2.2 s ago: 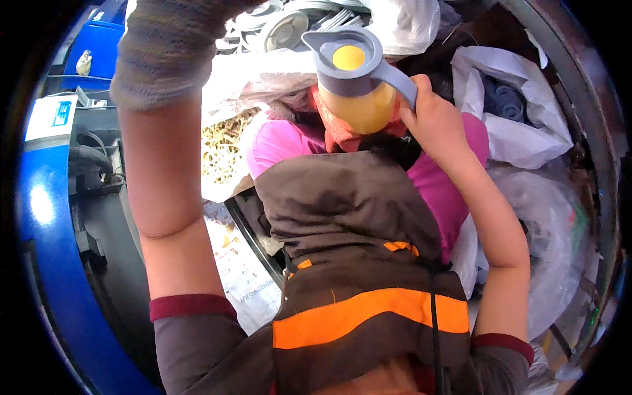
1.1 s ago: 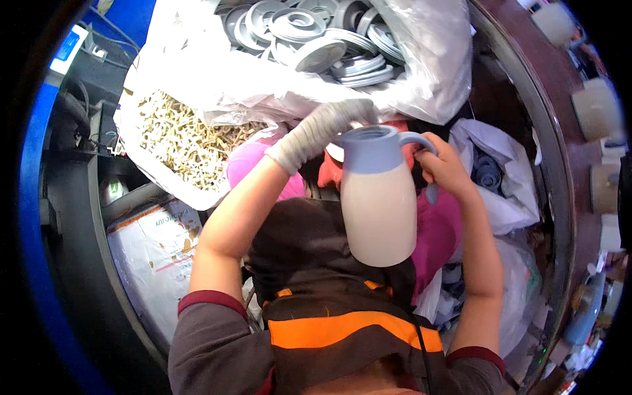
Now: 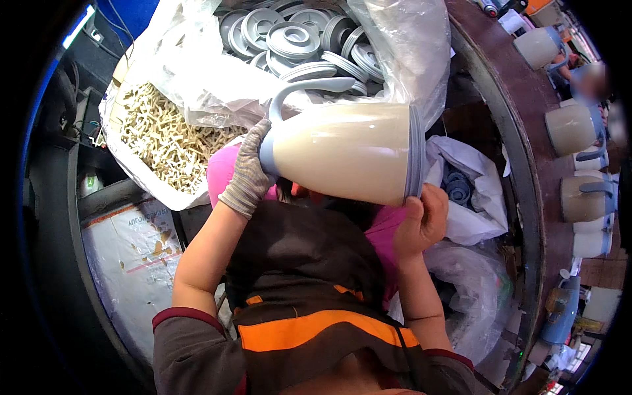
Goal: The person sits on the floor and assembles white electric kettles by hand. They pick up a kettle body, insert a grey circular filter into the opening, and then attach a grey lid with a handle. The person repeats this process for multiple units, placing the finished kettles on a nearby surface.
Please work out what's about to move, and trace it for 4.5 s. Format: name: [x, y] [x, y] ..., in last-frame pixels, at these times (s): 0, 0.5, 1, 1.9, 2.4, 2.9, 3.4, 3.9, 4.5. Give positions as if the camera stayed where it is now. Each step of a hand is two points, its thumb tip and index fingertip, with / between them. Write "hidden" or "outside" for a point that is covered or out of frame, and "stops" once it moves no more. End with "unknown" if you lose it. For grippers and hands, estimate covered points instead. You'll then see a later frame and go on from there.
cream kettle with grey handled top: [338, 153] [359, 179] [363, 176] [379, 237] [555, 136] [565, 172] hidden hidden hidden
grey round kettle base disc: [416, 155] [434, 194] [444, 193] [410, 307] hidden hidden hidden hidden hidden
cream kettle body: hidden hidden hidden [152, 247] [152, 247] [150, 214] [126, 212] [291, 175] [315, 288]
left hand: [262, 123]/[277, 122] [275, 137]/[294, 135] [279, 138]/[302, 137] [327, 131]/[347, 140] [249, 132]/[255, 119] [149, 211]/[135, 202] [102, 216]/[106, 222] [200, 208]/[178, 166] [318, 245]/[311, 238]
right hand: [407, 195]/[416, 186] [430, 199]/[433, 166] [427, 185]/[432, 164] [424, 227]/[416, 205] [583, 176]/[588, 179] [552, 152]/[562, 146] [392, 161]/[385, 152] [334, 186]/[330, 160] [346, 254]/[341, 237]

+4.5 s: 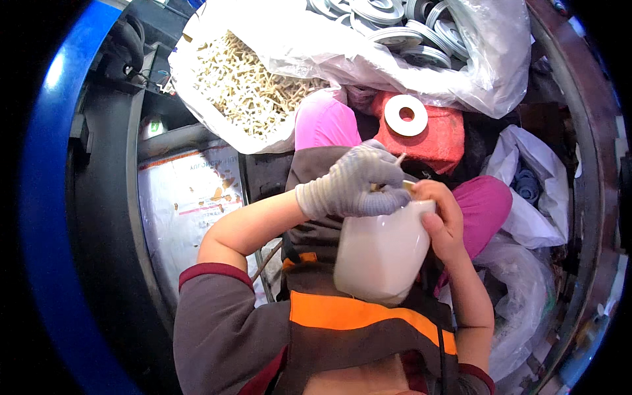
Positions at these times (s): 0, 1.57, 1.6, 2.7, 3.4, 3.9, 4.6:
cream kettle body: [382, 247] [400, 235] [401, 237] [397, 240] [394, 247] [398, 256] [483, 133]
grey kettle top with handle: hidden [465, 302] [471, 299] [448, 167] [427, 188] [429, 200] [471, 103]
white ring-shaped block: [406, 116] [406, 116] [406, 116] [406, 116] [406, 116] [406, 116] [426, 37]
left hand: [393, 202]/[388, 194] [410, 184]/[420, 189] [412, 183]/[422, 189] [414, 176]/[433, 174] [405, 170]/[426, 182] [423, 203]/[433, 195] [433, 50]/[422, 11]
right hand: [420, 217]/[418, 199] [472, 300]/[477, 302] [477, 298]/[482, 302] [489, 190]/[481, 174] [463, 202]/[463, 184] [469, 207]/[457, 225] [489, 138]/[487, 124]

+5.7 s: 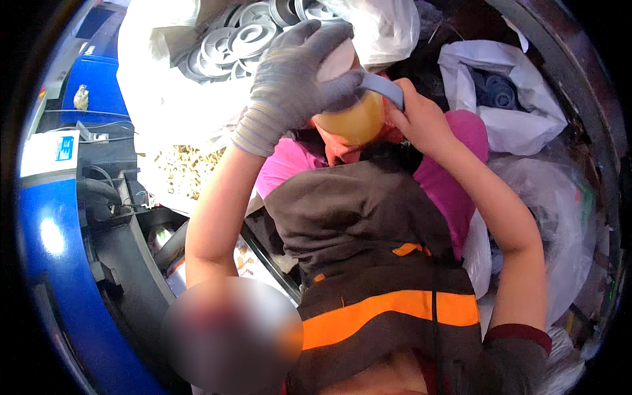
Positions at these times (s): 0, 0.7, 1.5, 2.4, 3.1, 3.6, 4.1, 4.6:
cream kettle body: [350, 117] [350, 164] [257, 131] [273, 150] [341, 185] hidden hidden hidden
grey kettle top with handle: [360, 81] [309, 118] [201, 174] [216, 181] [262, 131] hidden hidden hidden
grey round kettle base disc: hidden hidden [326, 78] [330, 124] [405, 237] hidden hidden hidden
white ring-shaped block: [336, 59] [329, 94] [325, 116] stops
left hand: [355, 75]/[344, 27] [324, 124]/[318, 121] [185, 172]/[196, 159] [207, 172]/[226, 158] [246, 127]/[260, 121] [347, 132]/[352, 134] [333, 144]/[339, 151] [335, 142]/[340, 150]
right hand: [389, 106]/[394, 88] [343, 100]/[344, 108] [332, 64]/[331, 48] [335, 148]/[323, 96] [368, 161]/[355, 135] unknown

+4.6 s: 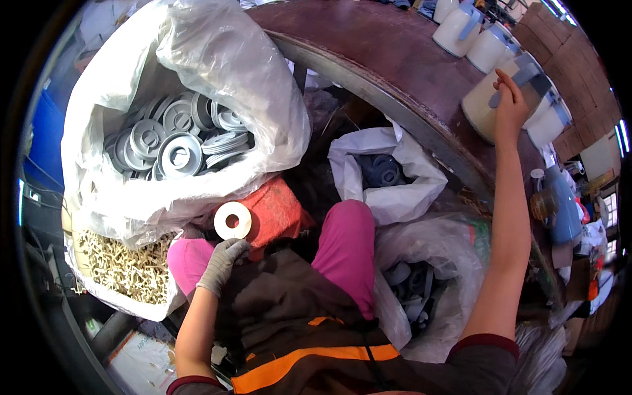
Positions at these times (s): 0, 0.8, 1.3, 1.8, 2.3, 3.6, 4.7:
cream kettle body: hidden hidden hidden hidden [152, 335] [138, 280] [262, 319]
left hand: [245, 243]/[249, 249] [246, 244]/[250, 247] [256, 241]/[256, 240] [255, 239]/[255, 239] [142, 329]/[131, 329] [115, 302]/[119, 288] [253, 310]/[242, 305]
right hand: [504, 84]/[499, 71] [415, 84]/[411, 76] [432, 72]/[433, 66] [429, 72]/[432, 66] [434, 72]/[435, 65] [242, 226]/[227, 203] [290, 322]/[288, 307]

